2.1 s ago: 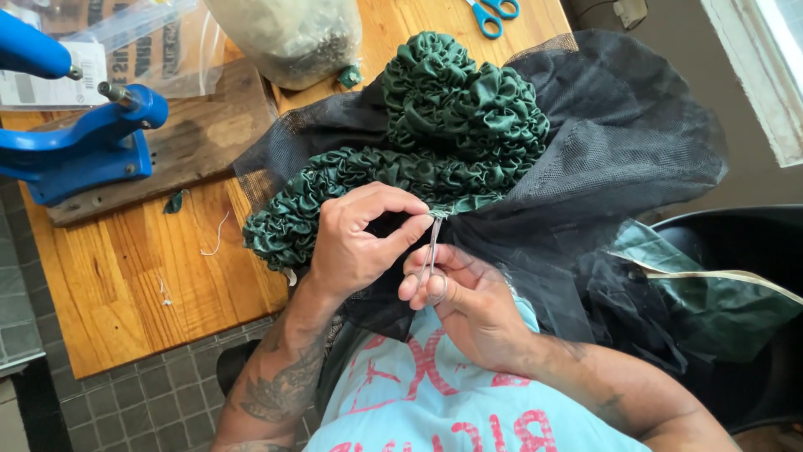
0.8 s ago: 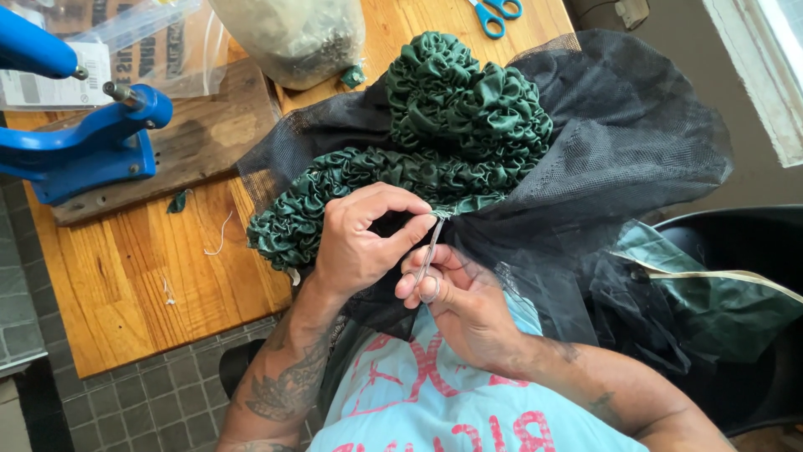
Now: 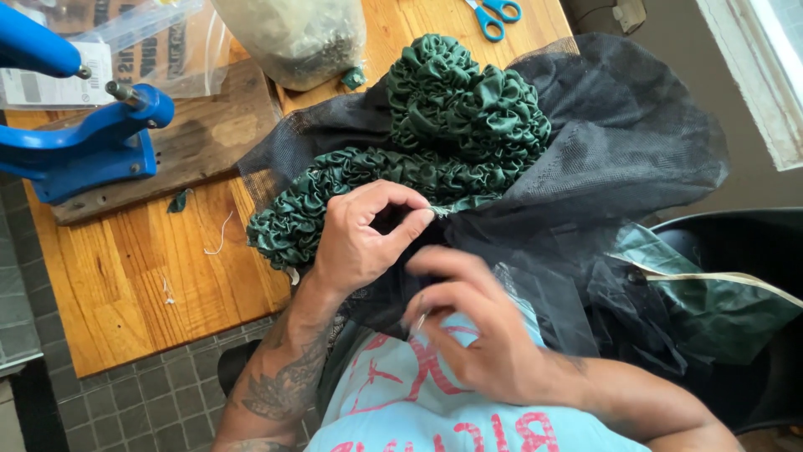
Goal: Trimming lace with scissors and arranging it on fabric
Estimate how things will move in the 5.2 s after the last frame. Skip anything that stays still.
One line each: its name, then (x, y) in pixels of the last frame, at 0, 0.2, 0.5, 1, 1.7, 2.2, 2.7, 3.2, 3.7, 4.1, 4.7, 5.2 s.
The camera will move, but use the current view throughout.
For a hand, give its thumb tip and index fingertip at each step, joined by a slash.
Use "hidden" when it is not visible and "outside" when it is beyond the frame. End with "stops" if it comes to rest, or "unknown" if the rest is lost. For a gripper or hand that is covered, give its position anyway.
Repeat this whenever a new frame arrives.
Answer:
small silver scissors: (418, 324) (460, 238) (467, 231) (478, 218) (537, 321) (597, 249) (687, 270) (499, 231) (495, 229) (487, 225) (492, 235) (489, 233)
green ruffled fabric: (420, 158) (422, 156) (386, 123) (385, 163) (427, 180) (415, 146) (417, 136) (408, 132) stops
black tulle mesh fabric: (571, 188) (578, 181) (516, 125) (509, 119) (568, 167) (554, 168) (546, 167) (524, 120) stops
left hand: (427, 211)/(421, 210) (411, 203)/(407, 200) (344, 200)/(339, 201) (416, 242)/(416, 239) (424, 266)/(440, 264) (440, 221)/(412, 184) (444, 232)/(436, 175) (437, 243)/(441, 176) (436, 245)/(443, 178) (435, 244)/(442, 179) (423, 251)/(441, 179) (422, 254)/(439, 178)
right hand: (426, 311)/(421, 309) (459, 252)/(477, 224) (446, 182)/(460, 178) (486, 243)/(493, 199) (557, 351)/(537, 322) (601, 286)/(581, 240) (672, 298)/(615, 230) (524, 243)/(494, 241) (517, 237)/(490, 237) (505, 234)/(483, 231) (517, 242)/(489, 241) (507, 244)/(483, 241)

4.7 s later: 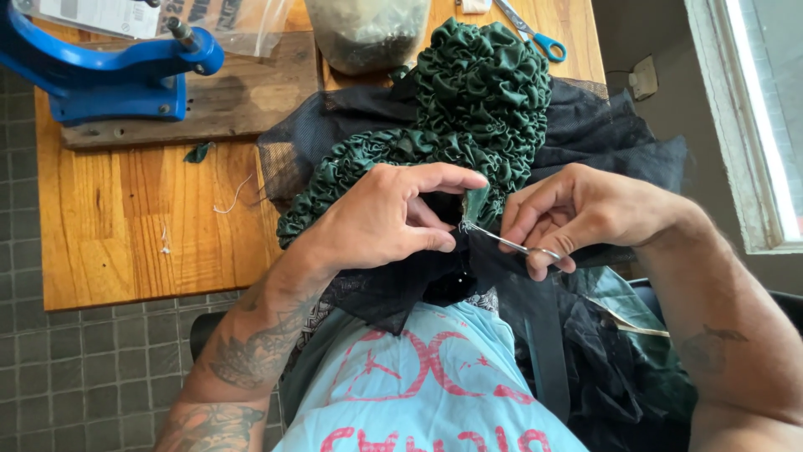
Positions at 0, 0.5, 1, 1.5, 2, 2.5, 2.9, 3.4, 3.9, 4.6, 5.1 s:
small silver scissors: (517, 246) (513, 245) (505, 236) (511, 244) (508, 241) (509, 242) (500, 235) (517, 248) (507, 239) stops
left hand: (449, 248)/(482, 184) (448, 251)/(481, 182) (446, 251)/(481, 182) (440, 252)/(483, 183) (440, 251)/(483, 182) (440, 253)/(483, 184) (441, 251)/(481, 184) (465, 222)/(471, 175) (458, 231)/(474, 176) stops
right hand: (541, 257)/(511, 252) (530, 257)/(505, 251) (522, 247)/(501, 243) (527, 255)/(504, 250) (524, 254)/(501, 249) (524, 255)/(501, 249) (515, 249)/(495, 242) (535, 262)/(511, 251) (526, 254)/(501, 243) (523, 254)/(499, 244) (517, 251)/(496, 242)

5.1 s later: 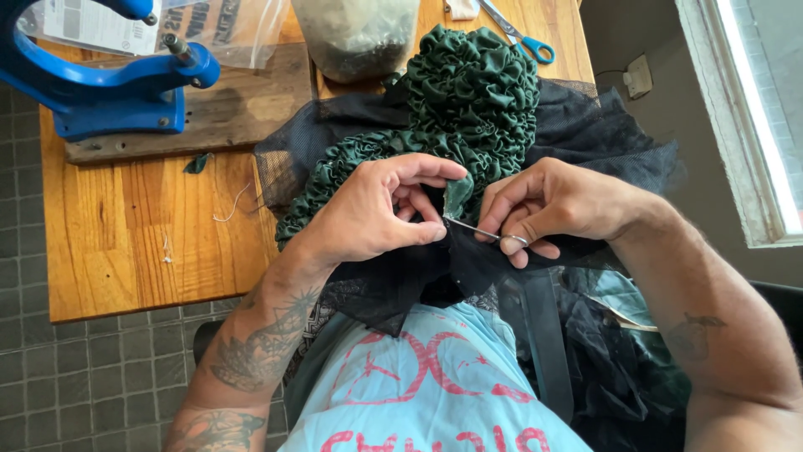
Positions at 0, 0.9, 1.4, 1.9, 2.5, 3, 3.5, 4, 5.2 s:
left hand: (443, 231)/(463, 178) (444, 233)/(467, 179) (445, 234)/(468, 179) (444, 235)/(467, 180) (445, 235)/(470, 180) (444, 237)/(469, 181) (444, 237)/(469, 182) (445, 239)/(475, 186) (440, 241)/(478, 188)
right hand: (508, 248)/(487, 239) (516, 252)/(492, 243) (518, 247)/(492, 239) (518, 253)/(494, 243) (513, 249)/(490, 242) (518, 253)/(495, 244) (517, 253)/(493, 245) (514, 251)/(493, 245) (519, 249)/(500, 251)

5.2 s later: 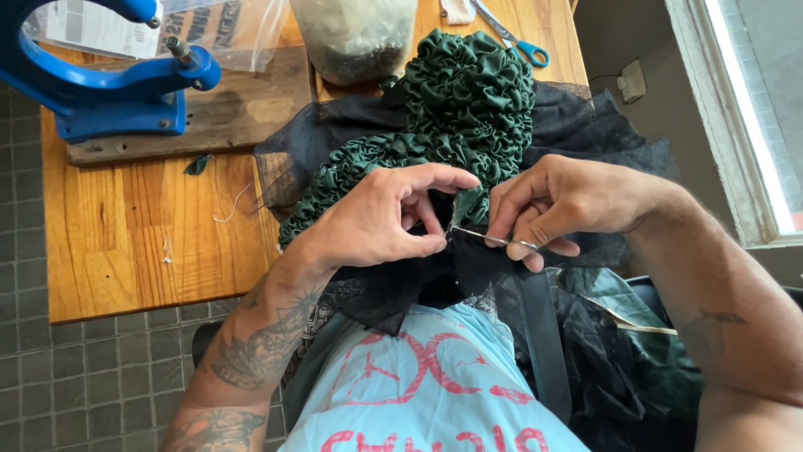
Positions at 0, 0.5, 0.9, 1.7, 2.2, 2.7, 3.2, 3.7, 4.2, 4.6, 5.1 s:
small silver scissors: (501, 241) (496, 240) (530, 226) (520, 76) (515, 14) (530, 26) stops
green ruffled fabric: (447, 143) (446, 144) (446, 141) (439, 153) (434, 155) (430, 153) (444, 161) (443, 163) (444, 164) (444, 160) (441, 175)
black tulle mesh fabric: (560, 143) (558, 143) (553, 132) (554, 195) (551, 201) (575, 131) (557, 199) (558, 194) (565, 182) (570, 171) (571, 160)
left hand: (438, 240)/(476, 189) (439, 241)/(476, 188) (432, 239)/(469, 185) (435, 239)/(445, 201) (445, 245)/(439, 193) (419, 227)/(413, 189) (375, 217)/(378, 203) (438, 238)/(429, 235) (388, 217)/(374, 197) (344, 202)/(339, 203) (261, 197)/(268, 192)
right hand: (516, 249)/(497, 250) (512, 247)/(494, 249) (536, 231)/(512, 222) (549, 28)/(538, 27) (544, 34)/(520, 23) (488, 180)/(481, 154) (450, 254)/(461, 236) (466, 251)/(458, 232) (533, 234)/(512, 221) (518, 240)/(506, 206) (506, 233)/(503, 228)

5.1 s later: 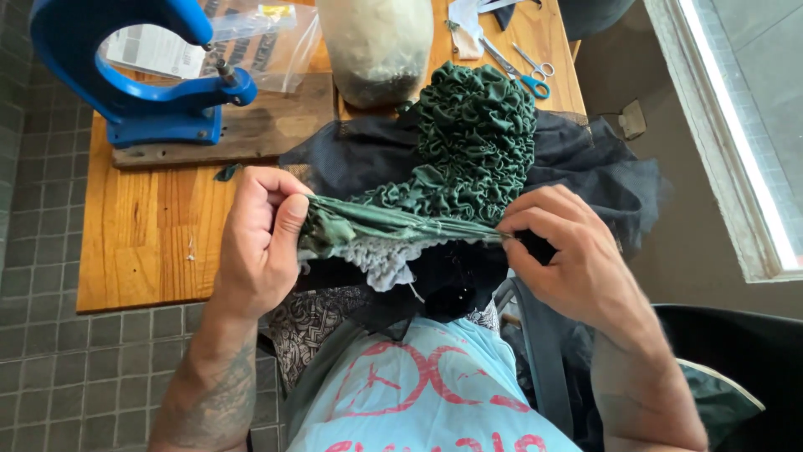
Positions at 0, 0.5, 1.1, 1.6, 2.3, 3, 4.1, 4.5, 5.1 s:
green ruffled fabric: (452, 182) (447, 190) (439, 182) (440, 187) (436, 189) (437, 191) (446, 192) (446, 191) (440, 189)
black tulle mesh fabric: (565, 169) (544, 200) stops
left hand: (295, 193)/(300, 190) (333, 249)/(328, 233) (341, 219)/(345, 210) (409, 238)/(402, 229) (389, 265)/(398, 257) (411, 258)/(406, 253) (414, 255)/(422, 256) (420, 266)/(412, 232) (400, 238)/(402, 234)
right hand: (508, 237)/(506, 233) (471, 259)/(468, 251) (453, 226)/(456, 215) (463, 231)/(466, 226) (414, 257)/(418, 248) (425, 268)/(424, 266) (430, 253)/(431, 254) (430, 246)/(430, 249) (415, 255)/(416, 247)

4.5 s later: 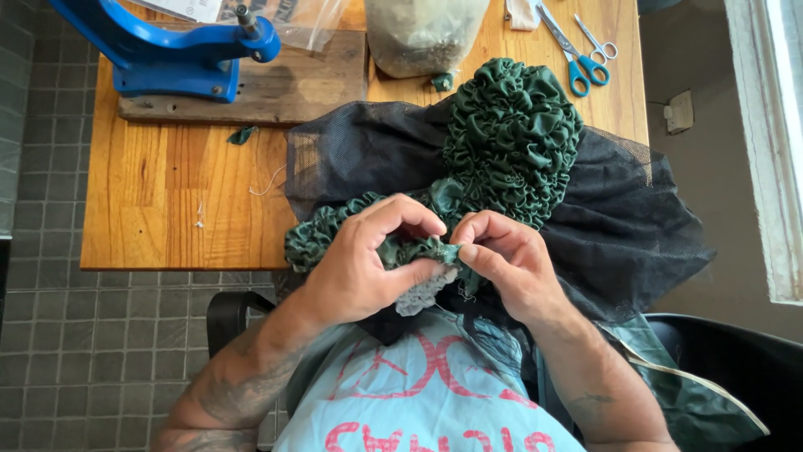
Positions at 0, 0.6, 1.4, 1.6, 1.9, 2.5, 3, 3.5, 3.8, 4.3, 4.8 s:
green ruffled fabric: (486, 188) (481, 189) (481, 179) (479, 181) (479, 177) (482, 174) (483, 173) (482, 176) (483, 171) (483, 165) (484, 159)
left hand: (446, 270)/(441, 231) (429, 239)/(433, 236) (424, 253)/(431, 257) (411, 268)/(429, 269) (431, 281)/(432, 256) (436, 264)/(434, 259) (421, 247)/(413, 239) (419, 231)/(413, 221) (422, 230)/(413, 224) (427, 225)/(421, 214) (425, 218)/(429, 206)
right hand: (459, 247)/(458, 249) (443, 259)/(445, 249) (437, 262)/(436, 251) (436, 263)/(435, 259) (437, 255)/(438, 249) (440, 246)/(440, 242) (436, 238)/(436, 225) (417, 243)/(424, 234) (423, 231)/(428, 228) (440, 216)/(441, 219) (472, 202)/(464, 203)

